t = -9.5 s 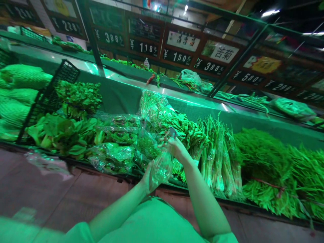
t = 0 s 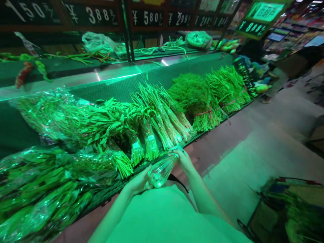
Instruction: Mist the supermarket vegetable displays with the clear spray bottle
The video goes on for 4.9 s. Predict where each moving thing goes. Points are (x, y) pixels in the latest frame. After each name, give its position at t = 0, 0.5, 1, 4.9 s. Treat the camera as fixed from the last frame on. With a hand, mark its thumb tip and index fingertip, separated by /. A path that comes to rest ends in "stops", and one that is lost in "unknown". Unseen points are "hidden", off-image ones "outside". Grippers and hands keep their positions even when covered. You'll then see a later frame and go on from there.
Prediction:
clear spray bottle: (163, 169) (167, 147) (171, 132) (190, 136)
right hand: (176, 151)/(174, 149) (173, 127)/(170, 126) (174, 110)/(169, 109) (195, 117)/(190, 113)

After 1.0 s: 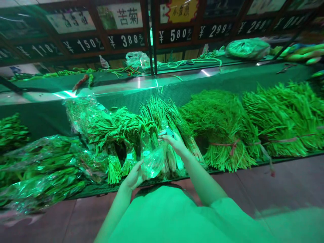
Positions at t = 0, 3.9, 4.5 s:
clear spray bottle: (156, 159) (177, 173) (180, 154)
left hand: (145, 162)/(153, 160) (165, 177)/(176, 178) (167, 161)/(179, 159)
right hand: (165, 136)/(162, 132) (189, 151)/(187, 144) (189, 133)/(186, 124)

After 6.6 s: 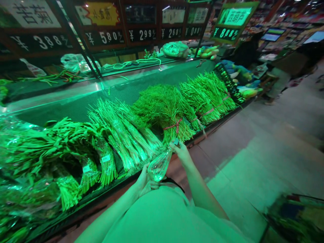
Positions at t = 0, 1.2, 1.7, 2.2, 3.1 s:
clear spray bottle: (161, 163) (171, 143) (169, 132) (167, 119) (188, 125)
right hand: (173, 145)/(173, 141) (180, 125)/(178, 120) (176, 113)/(173, 108) (174, 98)/(168, 95) (200, 105)/(191, 103)

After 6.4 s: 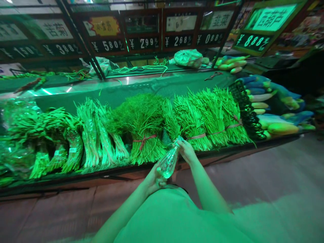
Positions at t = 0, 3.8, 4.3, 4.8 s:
clear spray bottle: (169, 161) (188, 167) (198, 150) (201, 138)
right hand: (180, 142)/(180, 140) (192, 145)/(189, 142) (198, 130)/(194, 126) (199, 116)/(194, 113)

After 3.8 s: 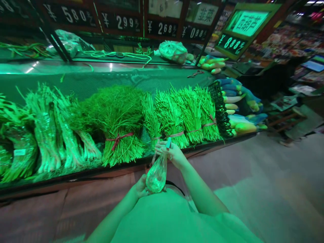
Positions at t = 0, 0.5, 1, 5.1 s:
clear spray bottle: (158, 171) (170, 152) (175, 139) (210, 150)
right hand: (164, 147)/(162, 143) (172, 131)/(169, 126) (174, 116)/(170, 112) (217, 127)/(211, 125)

